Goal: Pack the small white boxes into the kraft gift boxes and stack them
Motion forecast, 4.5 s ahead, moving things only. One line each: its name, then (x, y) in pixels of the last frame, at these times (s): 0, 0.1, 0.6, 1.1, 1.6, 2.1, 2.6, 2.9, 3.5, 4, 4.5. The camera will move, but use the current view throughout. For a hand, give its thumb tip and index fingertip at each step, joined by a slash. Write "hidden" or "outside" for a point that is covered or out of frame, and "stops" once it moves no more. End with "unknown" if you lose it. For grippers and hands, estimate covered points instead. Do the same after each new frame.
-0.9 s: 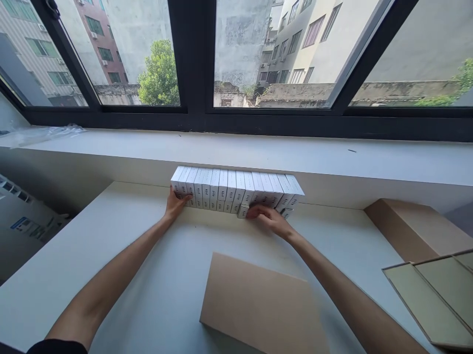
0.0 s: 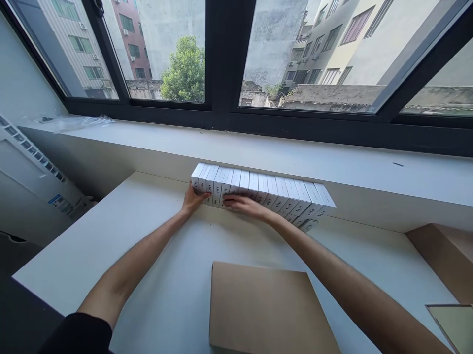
kraft gift box: (268, 310) (268, 310) (268, 310) (249, 308) (235, 326) (235, 292) (235, 300) (237, 301) (237, 291) (236, 300) (234, 304)
small white box: (324, 202) (324, 202) (324, 202) (324, 202) (324, 202) (324, 202) (327, 204) (353, 212) (226, 320) (202, 318) (202, 318)
left hand: (211, 194)/(199, 182) (210, 193)/(200, 182) (197, 193)/(180, 178) (213, 295)/(204, 286) (185, 283)/(191, 255) (200, 272)/(210, 254) (222, 231)/(220, 223) (221, 229)/(220, 223) (223, 227)/(220, 221) stops
right hand: (227, 213)/(219, 203) (223, 209)/(216, 199) (326, 268)/(311, 261) (293, 314)/(308, 328) outside/(272, 349) (347, 332)/(312, 331) (322, 213)/(329, 199) (365, 222)/(382, 210) outside/(231, 337) (270, 314)/(249, 300) (306, 226)/(316, 219)

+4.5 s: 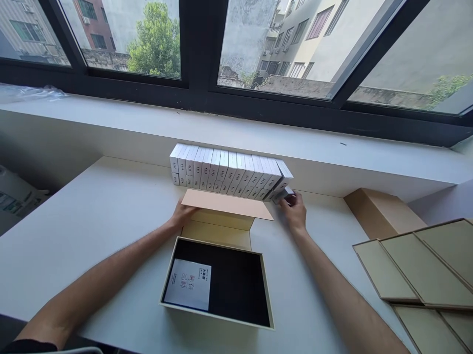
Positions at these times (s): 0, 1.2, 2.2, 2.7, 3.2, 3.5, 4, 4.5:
kraft gift box: (218, 267) (216, 262) (219, 267) (222, 268) (220, 259) (219, 257) (219, 265) (220, 267)
small white box: (284, 196) (243, 294) (240, 295) stops
small white box: (283, 174) (283, 174) (283, 174) (286, 172) (232, 261) (190, 283) stops
small white box: hidden hidden hidden (271, 191) (271, 191) (271, 191) (271, 191) (288, 203)
right hand: (278, 196)/(285, 189) (276, 322)/(248, 308) (243, 271)/(233, 263) (278, 179)/(289, 167) (246, 244)/(237, 230) (201, 281)/(199, 255) (273, 185)/(279, 184) (294, 204)/(302, 199)

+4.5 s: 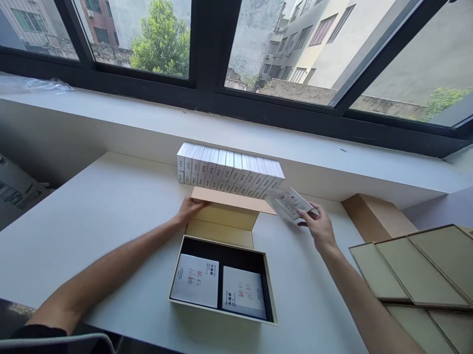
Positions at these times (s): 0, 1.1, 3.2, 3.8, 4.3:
kraft gift box: (224, 264) (220, 256) (122, 166) stops
kraft gift box: (377, 217) (377, 217) (377, 217) (389, 222) (373, 224)
small white box: (290, 206) (236, 287) hidden hidden hidden
left hand: (212, 202)/(210, 195) (210, 200)/(206, 194) (170, 208)/(177, 196) unknown
right hand: (296, 206)/(304, 202) (222, 303)/(218, 286) (309, 273)/(301, 257) (372, 210)/(389, 212) (345, 211)/(354, 211)

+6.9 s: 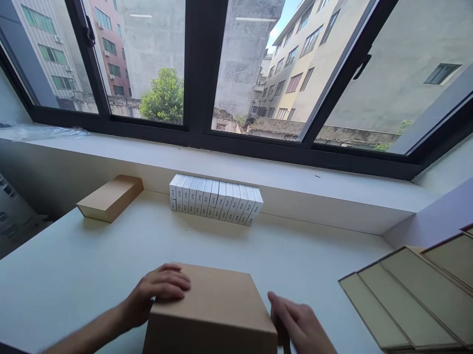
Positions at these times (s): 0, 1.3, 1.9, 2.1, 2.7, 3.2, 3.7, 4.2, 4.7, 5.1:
kraft gift box: (211, 310) (197, 309) (195, 305) (201, 301) (202, 287) (202, 310) (199, 310) (201, 297) (198, 310) (198, 310)
small white box: (256, 201) (206, 304) (218, 341) (210, 340) (209, 332) (209, 332) (209, 332) (209, 332) (209, 332) hidden
small white box: (251, 219) (251, 219) (251, 219) (251, 219) (252, 215) (289, 228) (178, 339) stops
small white box: hidden (246, 197) (246, 197) (246, 197) (246, 197) (246, 197) (246, 197) (250, 197) (274, 220) (223, 349)
left hand: (175, 297)/(182, 289) (193, 229)/(193, 230) (193, 229)/(194, 229) (195, 230)/(194, 231) (196, 230)/(195, 232) (194, 230)/(195, 230) stops
right hand: (270, 277)/(276, 311) (223, 288)/(226, 290) (231, 324)/(223, 323) outside/(197, 343) (249, 217)/(255, 207) (295, 232)/(301, 221) (197, 316)/(190, 299) (245, 203)/(253, 191) (282, 219)/(283, 210) (223, 333)/(214, 323)

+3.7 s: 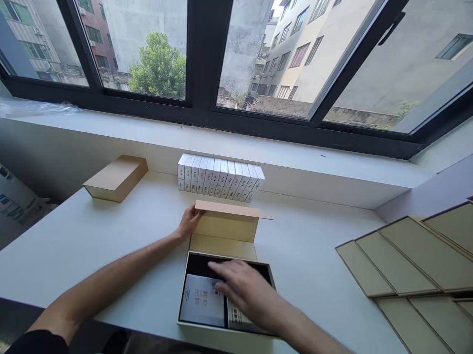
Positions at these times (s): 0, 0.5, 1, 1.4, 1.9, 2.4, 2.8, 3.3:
small white box: (259, 177) (261, 177) (290, 198) (245, 307) (244, 309) (259, 311) stops
small white box: hidden (250, 196) (250, 196) (250, 196) (250, 196) (250, 196) (254, 193) (262, 196)
right hand: (221, 282)/(211, 268) (256, 183)/(264, 171) (300, 197)/(300, 188) (246, 294)/(235, 287) (228, 315)/(232, 310) (265, 196)/(265, 195) (248, 195)/(251, 186) (265, 198)/(267, 194)

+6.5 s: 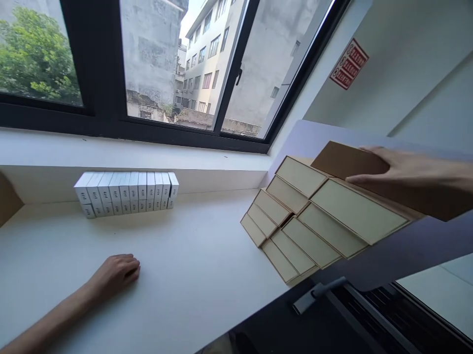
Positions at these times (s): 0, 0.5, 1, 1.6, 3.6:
kraft gift box: (384, 179) (303, 199) (216, 220) (140, 288) (141, 268)
left hand: (136, 265)/(129, 277) (135, 261)/(129, 273) (121, 250)/(120, 265) (69, 311)/(71, 319) (92, 287)/(92, 262)

